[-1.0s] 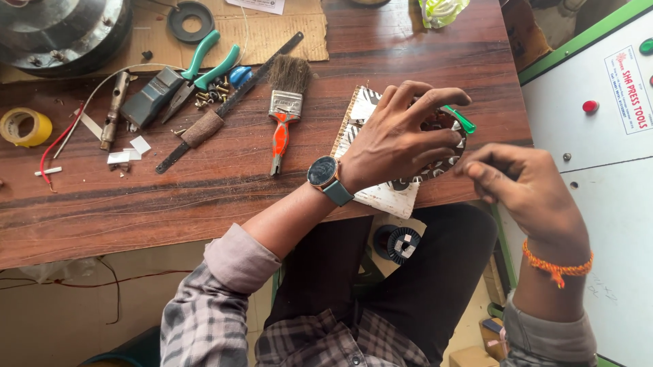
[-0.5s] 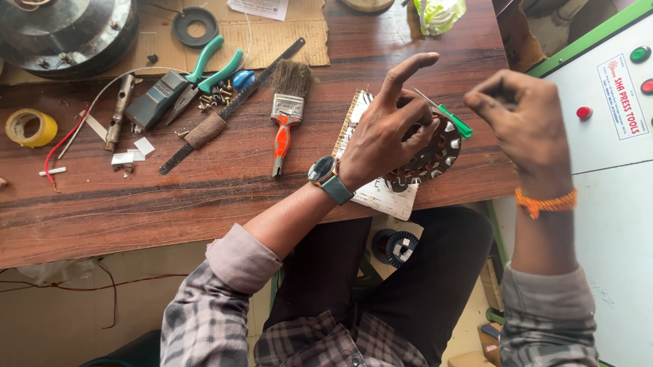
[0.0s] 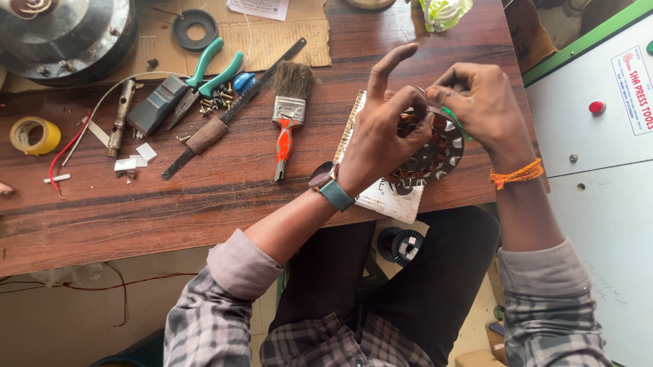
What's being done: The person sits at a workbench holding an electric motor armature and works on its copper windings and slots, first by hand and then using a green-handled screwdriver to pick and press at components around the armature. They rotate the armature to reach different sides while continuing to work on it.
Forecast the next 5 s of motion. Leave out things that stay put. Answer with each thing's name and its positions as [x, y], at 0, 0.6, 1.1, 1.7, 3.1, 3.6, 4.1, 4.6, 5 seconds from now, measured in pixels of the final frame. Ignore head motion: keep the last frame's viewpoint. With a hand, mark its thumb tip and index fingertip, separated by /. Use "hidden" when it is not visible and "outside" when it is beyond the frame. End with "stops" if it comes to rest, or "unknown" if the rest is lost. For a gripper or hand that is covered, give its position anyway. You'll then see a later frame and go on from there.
left hand: [430, 118]/[418, 112] [431, 131]/[441, 83] [434, 132]/[444, 107] [451, 156]/[452, 139] [414, 115]/[406, 112] [432, 137]/[445, 75] [435, 138]/[455, 115] [454, 154]/[457, 137] [460, 144]/[459, 105]
right hand: [432, 92]/[437, 93] [467, 119]/[461, 118] [459, 115]/[458, 110] [457, 149]/[453, 147] [426, 101]/[425, 105] [469, 126]/[465, 128] [479, 138]/[478, 129] [470, 162]/[467, 150] [460, 161]/[458, 154]

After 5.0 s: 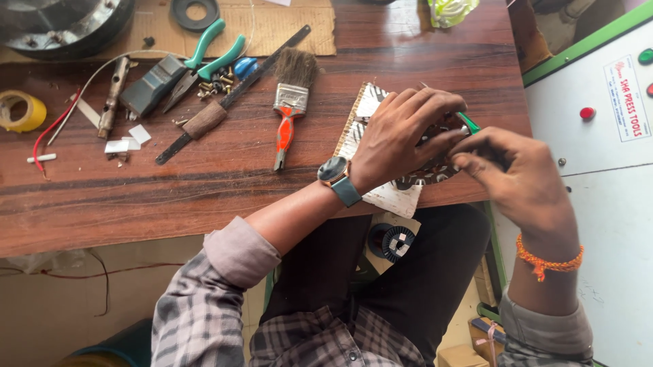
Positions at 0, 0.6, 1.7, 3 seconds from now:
left hand: [460, 141]/[461, 101] [450, 124]/[460, 66] [453, 149]/[459, 132] [447, 128]/[433, 125]
right hand: [459, 158]/[457, 151] [449, 96]/[450, 92] [464, 164]/[457, 155] [467, 115]/[468, 115]

